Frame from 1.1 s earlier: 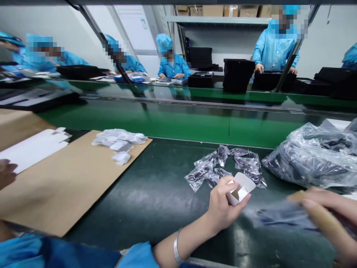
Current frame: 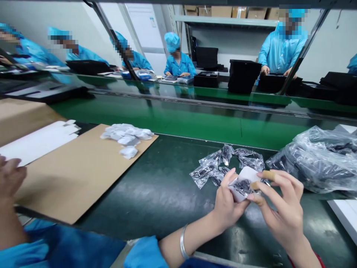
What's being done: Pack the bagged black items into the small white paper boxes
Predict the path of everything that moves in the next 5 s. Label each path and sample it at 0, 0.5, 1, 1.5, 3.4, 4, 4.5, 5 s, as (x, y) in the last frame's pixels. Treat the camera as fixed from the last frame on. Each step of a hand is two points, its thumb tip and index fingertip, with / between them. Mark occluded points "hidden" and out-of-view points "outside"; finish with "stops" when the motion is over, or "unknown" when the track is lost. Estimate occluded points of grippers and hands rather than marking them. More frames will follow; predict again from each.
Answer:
small white paper box: (241, 187) (241, 193) (244, 198) (244, 195) hidden outside outside outside
left hand: (254, 201)/(233, 170) (249, 200)/(236, 176) (254, 205)/(243, 191) (253, 205)/(240, 180) unknown
right hand: (255, 191)/(253, 187) (244, 197)/(237, 192) (253, 201)/(244, 196) (252, 206)/(243, 197) unknown

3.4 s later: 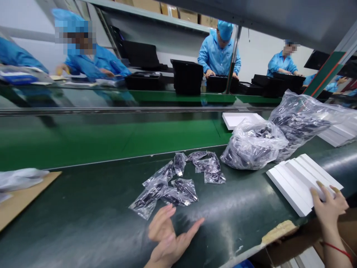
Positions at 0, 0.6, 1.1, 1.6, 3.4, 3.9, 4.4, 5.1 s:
small white paper box: hidden (73, 218) (73, 218) (73, 218) (115, 210) (195, 205) (205, 205) (204, 219)
bagged black cable: (184, 190) (184, 190) (184, 190) (184, 190) (184, 190) (225, 174) (222, 205) (209, 209)

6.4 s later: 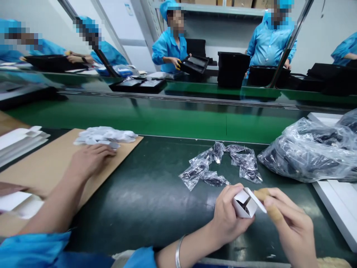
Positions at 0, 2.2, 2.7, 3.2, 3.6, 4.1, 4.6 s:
small white paper box: (246, 203) (282, 210) outside outside outside hidden hidden
bagged black cable: (215, 179) (215, 179) (215, 179) (215, 179) (215, 179) (228, 177) (235, 176)
left hand: (253, 208)/(241, 188) (236, 197)/(222, 203) (236, 193)/(222, 211) (209, 175)/(194, 182) (194, 169)/(178, 166) (191, 172)/(178, 167) (187, 169)/(182, 161)
right hand: (265, 203)/(253, 198) (300, 234)/(272, 207) outside outside (249, 186)/(244, 176) (229, 182)/(225, 174) (230, 181)/(230, 174)

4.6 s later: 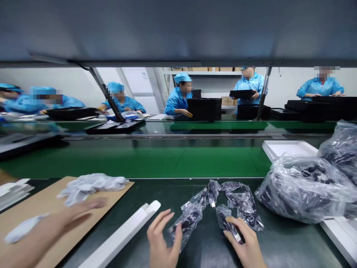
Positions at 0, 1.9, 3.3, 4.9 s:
small white paper box: (120, 238) outside (231, 258) hidden
bagged black cable: (230, 224) outside (239, 255) hidden
left hand: (177, 222)/(172, 212) outside/(236, 246) (253, 266)/(230, 235) unknown
right hand: (226, 231)/(225, 222) outside (249, 263)/(245, 254) (258, 266)/outside

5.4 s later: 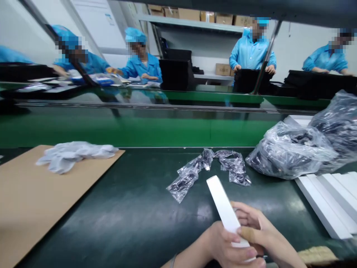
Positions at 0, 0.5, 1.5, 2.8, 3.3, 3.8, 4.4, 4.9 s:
small white paper box: (228, 214) (341, 199) (331, 197) (331, 197) (331, 197) (331, 197) (331, 197) hidden
small white paper box: hidden hidden hidden (84, 209) (108, 202) (126, 196) (226, 204) (223, 207)
bagged black cable: hidden hidden hidden hidden hidden (243, 203) (261, 191) (267, 187)
bunch of bagged black cables: hidden hidden hidden (342, 119) (247, 196) (246, 202) (255, 208) (255, 208)
left hand: (262, 256)/(258, 249) (240, 225)/(257, 250) (231, 217)/(243, 224) (233, 209)/(243, 208) unknown
right hand: (233, 230)/(222, 207) (337, 212)/(341, 200) unknown

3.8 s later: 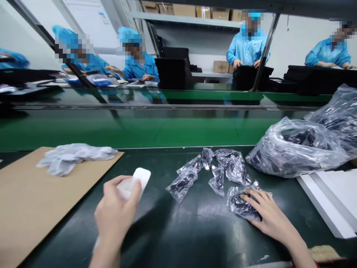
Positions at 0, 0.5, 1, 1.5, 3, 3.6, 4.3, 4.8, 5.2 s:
small white paper box: (126, 197) (224, 209) (221, 212) (214, 212) (223, 213) (226, 217) (228, 209) (223, 197) (229, 200)
bagged black cable: (244, 203) (262, 191) (269, 186) hidden (251, 211) (251, 206) (239, 199) (231, 194) (235, 197)
bunch of bagged black cables: (247, 203) (252, 214) stops
left hand: (142, 179)/(129, 182) (229, 207)/(226, 198) (234, 213)/(238, 199) (243, 213)/(238, 201) (252, 221)/(246, 197) (250, 207)/(243, 190) (238, 201)/(235, 190) (232, 197)/(229, 190) (240, 198)/(233, 190)
right hand: (248, 214)/(241, 197) (263, 185)/(260, 181) (257, 196)/(264, 184) unknown

